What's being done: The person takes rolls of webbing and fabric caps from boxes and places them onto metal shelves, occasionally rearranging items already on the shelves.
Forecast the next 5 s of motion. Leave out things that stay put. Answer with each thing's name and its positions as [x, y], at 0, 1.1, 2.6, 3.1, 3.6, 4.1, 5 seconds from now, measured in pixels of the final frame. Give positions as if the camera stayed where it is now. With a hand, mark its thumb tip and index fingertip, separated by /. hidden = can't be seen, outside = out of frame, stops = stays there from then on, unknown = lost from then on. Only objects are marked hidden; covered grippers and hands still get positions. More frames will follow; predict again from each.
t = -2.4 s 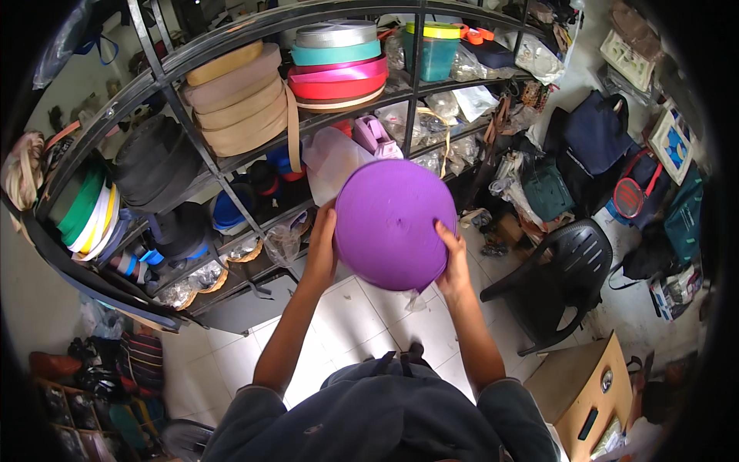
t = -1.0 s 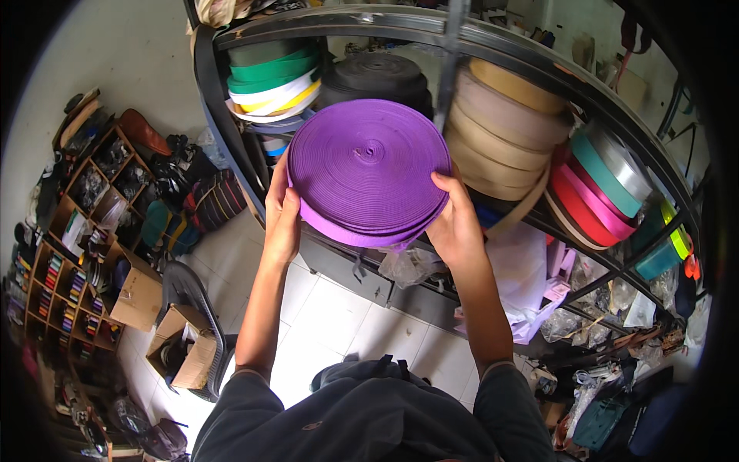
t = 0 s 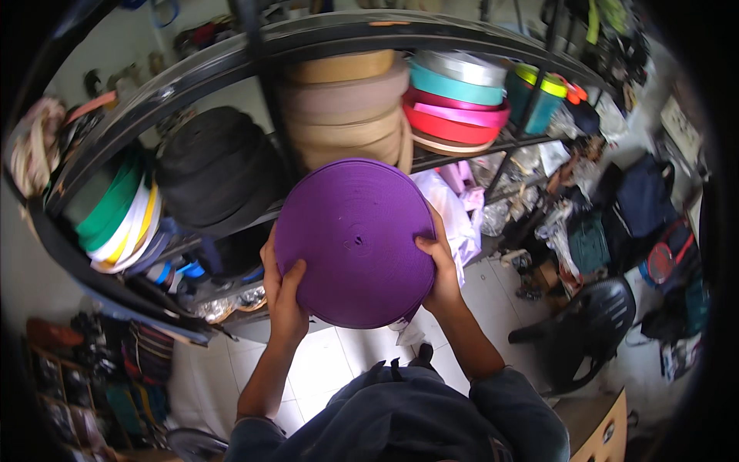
purple webbing roll: [356, 243] [553, 189] [635, 130] [625, 94] [617, 87] [608, 78] [600, 73]
left hand: [301, 260]/[286, 221] [548, 210]/[504, 151] [636, 123]/[623, 102] [624, 95]/[611, 79] [620, 95]/[627, 85] [612, 86]/[616, 78] [624, 133]/[627, 122]
right hand: [424, 241]/[418, 201] [573, 249]/[573, 191] [650, 161]/[647, 149] [636, 110]/[632, 103] [619, 91]/[616, 85] [610, 83]/[613, 76] [610, 83]/[615, 79]

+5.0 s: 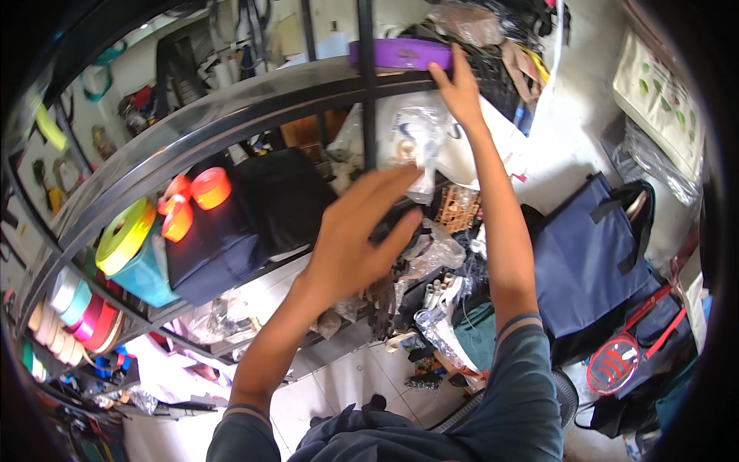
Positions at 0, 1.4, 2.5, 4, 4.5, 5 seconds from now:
left hand: [407, 217]/[414, 174] outside unknown
right hand: [431, 64]/[456, 46] outside/[140, 460] unknown

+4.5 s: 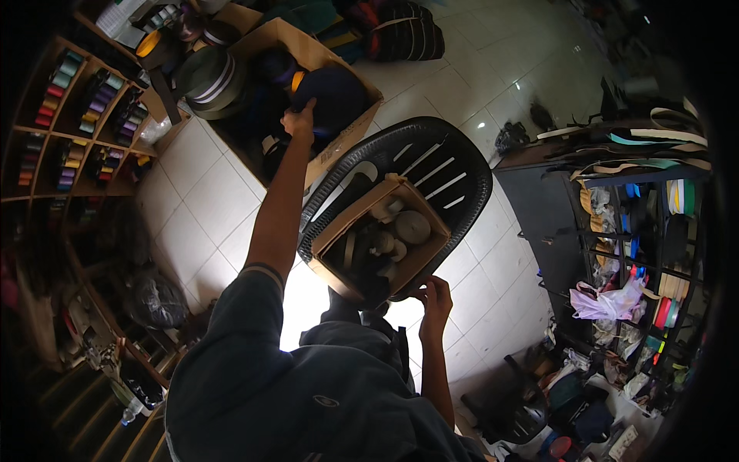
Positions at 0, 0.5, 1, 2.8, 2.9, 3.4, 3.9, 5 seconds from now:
large navy webbing roll: [330, 98] [334, 94] [341, 71] [571, 382] [579, 371] [611, 345] [621, 320] [654, 269]
left hand: [318, 101]/[295, 107] [328, 87]/[296, 91] [338, 62]/[318, 48] [571, 379]/[586, 367] [579, 368]/[593, 357] [608, 341]/[618, 331] [613, 314]/[618, 290] [663, 277]/[667, 268]
right hand: [430, 284]/[427, 278] [428, 292]/[426, 286] [435, 294]/[432, 288] [549, 388]/[560, 385] [557, 380]/[566, 378] [595, 345]/[602, 340] [607, 329]/[607, 316] [651, 291]/[649, 287]

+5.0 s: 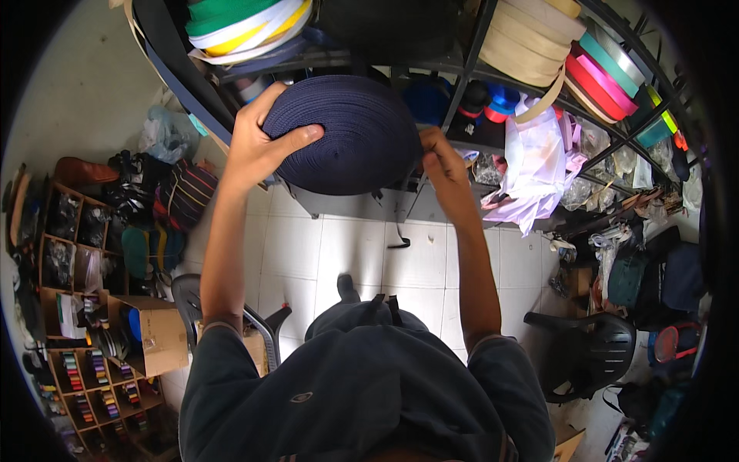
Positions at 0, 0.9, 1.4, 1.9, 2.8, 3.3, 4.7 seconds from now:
large navy webbing roll: [342, 134] [312, 66] [268, 93] [276, 65] [341, 71] [349, 52] [377, 30]
left hand: [318, 129]/[307, 104] [285, 85]/[282, 75] [303, 86]/[302, 73] [246, 39]/[257, 47] [331, 58]/[324, 20] [320, 21]/[323, 31] [330, 32]/[332, 28]
right hand: [422, 145]/[413, 147] [379, 71]/[391, 65] [305, 86]/[320, 55] [363, 91]/[356, 90] [372, 84]/[393, 48] [391, 69]/[408, 52] [428, 50]/[451, 42]

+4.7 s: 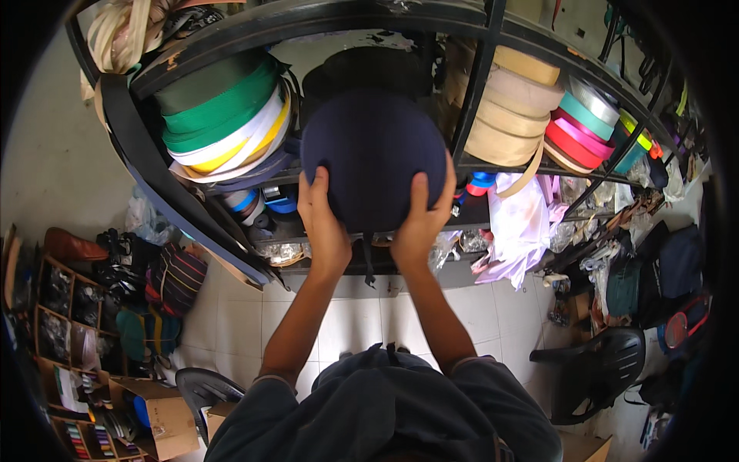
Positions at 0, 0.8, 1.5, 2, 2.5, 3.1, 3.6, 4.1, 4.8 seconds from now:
large navy webbing roll: [373, 159] [365, 63] [352, 76] hidden hidden hidden hidden hidden hidden
small navy webbing roll: hidden hidden hidden outside outside outside outside [264, 456] [261, 460]
left hand: [322, 160]/[321, 145] [358, 80]/[316, 53] [297, 339]/[299, 338] [270, 451]/[286, 449] outside outside outside [270, 458]/[270, 457] outside
right hand: [422, 168]/[442, 148] [412, 36]/[423, 46] [355, 269]/[358, 241] [306, 382]/[300, 378] [276, 435]/[275, 432] [254, 456]/[254, 454] [261, 447]/[261, 443] stops

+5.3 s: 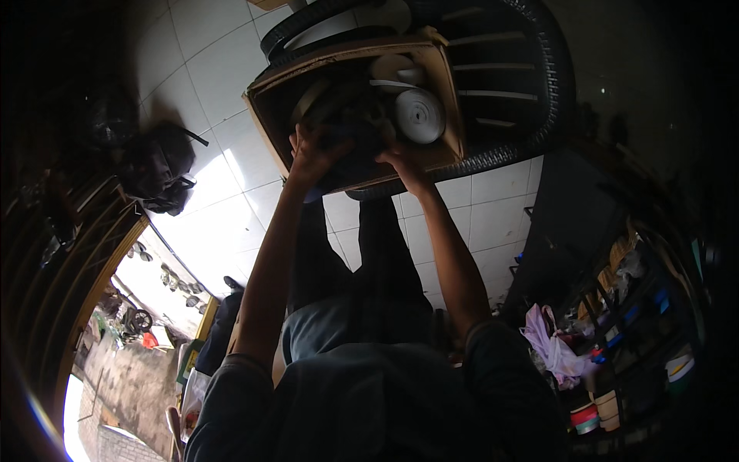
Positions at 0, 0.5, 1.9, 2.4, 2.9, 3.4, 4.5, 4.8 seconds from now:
small navy webbing roll: [349, 148] [359, 161] [310, 249] [327, 186] [353, 181] [353, 132] [356, 145] [358, 185]
left hand: [350, 148]/[331, 125] [370, 156]/[349, 126] [302, 267]/[267, 204] [261, 228]/[263, 177] [349, 154]/[344, 149] [310, 147]/[320, 132] [316, 157]/[330, 141] [360, 169]/[358, 142]
right hand: [376, 155]/[373, 143] [382, 167]/[390, 135] [370, 267]/[382, 172] [345, 214]/[371, 140] [364, 179]/[373, 145] [361, 142]/[382, 107] [366, 151]/[387, 119] [356, 192]/[367, 144]

